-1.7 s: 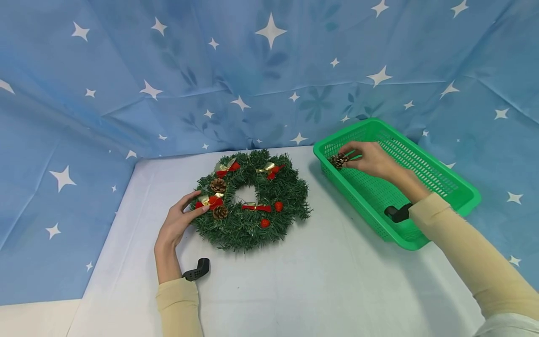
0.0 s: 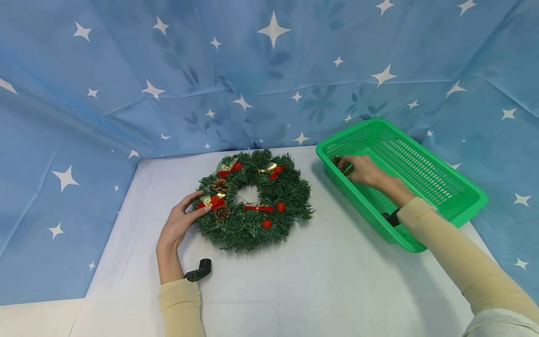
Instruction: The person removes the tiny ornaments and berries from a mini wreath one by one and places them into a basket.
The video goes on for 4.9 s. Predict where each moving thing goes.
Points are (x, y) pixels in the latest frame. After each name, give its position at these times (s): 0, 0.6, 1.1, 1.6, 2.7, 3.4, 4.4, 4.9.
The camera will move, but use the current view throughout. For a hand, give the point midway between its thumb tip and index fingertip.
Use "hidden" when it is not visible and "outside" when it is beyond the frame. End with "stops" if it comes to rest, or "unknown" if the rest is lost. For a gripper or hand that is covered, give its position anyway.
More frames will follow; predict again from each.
right hand: (351, 173) (350, 173) (345, 165) (337, 157) (307, 158) (276, 162) (243, 169) (231, 175)

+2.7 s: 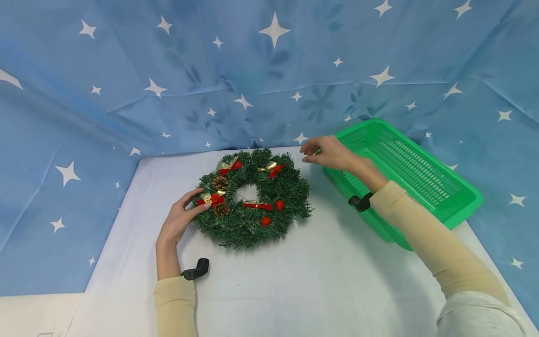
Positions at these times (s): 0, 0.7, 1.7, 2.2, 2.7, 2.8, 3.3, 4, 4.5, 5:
small brown pine cone: (220, 183) (220, 183) (220, 183) (220, 183) (220, 183) (220, 183) (218, 183) (220, 180) (223, 176) (230, 172)
right hand: (306, 157) (275, 161) (243, 167) (231, 173) (225, 179) (224, 179) (222, 182) (222, 178) (225, 174) (234, 169)

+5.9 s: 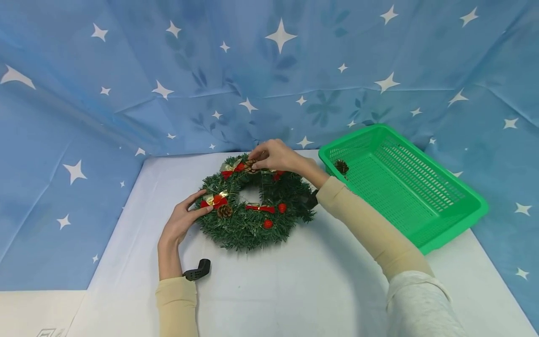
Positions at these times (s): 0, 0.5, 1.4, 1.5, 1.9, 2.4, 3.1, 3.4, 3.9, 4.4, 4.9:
small brown pine cone: (250, 166) (264, 162) (287, 156) (290, 156) (302, 155) (319, 155) (333, 155) (341, 157) (353, 162) (358, 168) (355, 173)
right hand: (254, 164) (268, 159) (291, 154) (294, 153) (306, 152) (324, 151) (339, 151) (346, 154) (359, 158) (363, 163) (360, 169)

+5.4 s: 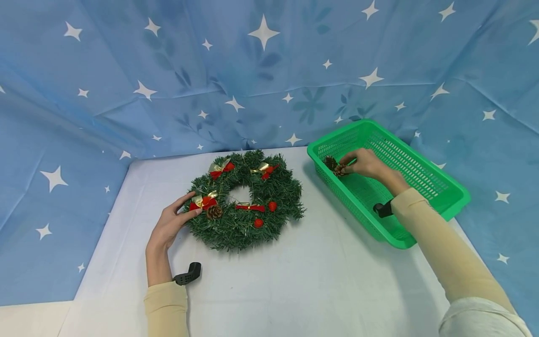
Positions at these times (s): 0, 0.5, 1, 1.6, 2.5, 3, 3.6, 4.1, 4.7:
right hand: (346, 167) (347, 167) (348, 162) (338, 157) (313, 156) (298, 161) (283, 167) (272, 174) (257, 184)

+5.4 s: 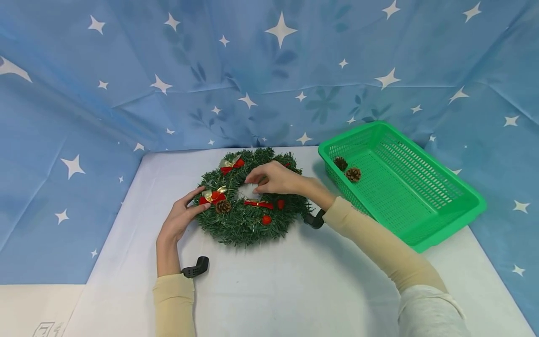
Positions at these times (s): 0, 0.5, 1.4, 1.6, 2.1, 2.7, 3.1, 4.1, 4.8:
small brown pine cone: (223, 207) (223, 207) (223, 207) (223, 207) (226, 206) (228, 205) (229, 201) (247, 188) (259, 180)
right hand: (254, 189) (244, 194) (229, 202) (228, 204) (227, 210) (228, 210) (229, 205) (248, 191) (262, 183)

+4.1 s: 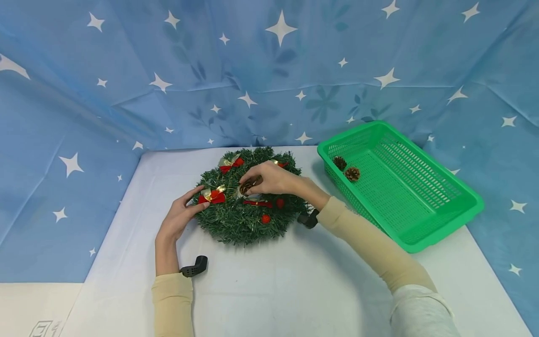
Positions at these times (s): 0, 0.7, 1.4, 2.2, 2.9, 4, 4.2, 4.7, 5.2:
small brown pine cone: (246, 187) (259, 179) (274, 172) (296, 166) (314, 161) (340, 154) (343, 154) (351, 155) (355, 159)
right hand: (247, 190) (261, 182) (277, 175) (299, 168) (318, 161) (343, 154) (347, 154) (352, 154) (358, 157)

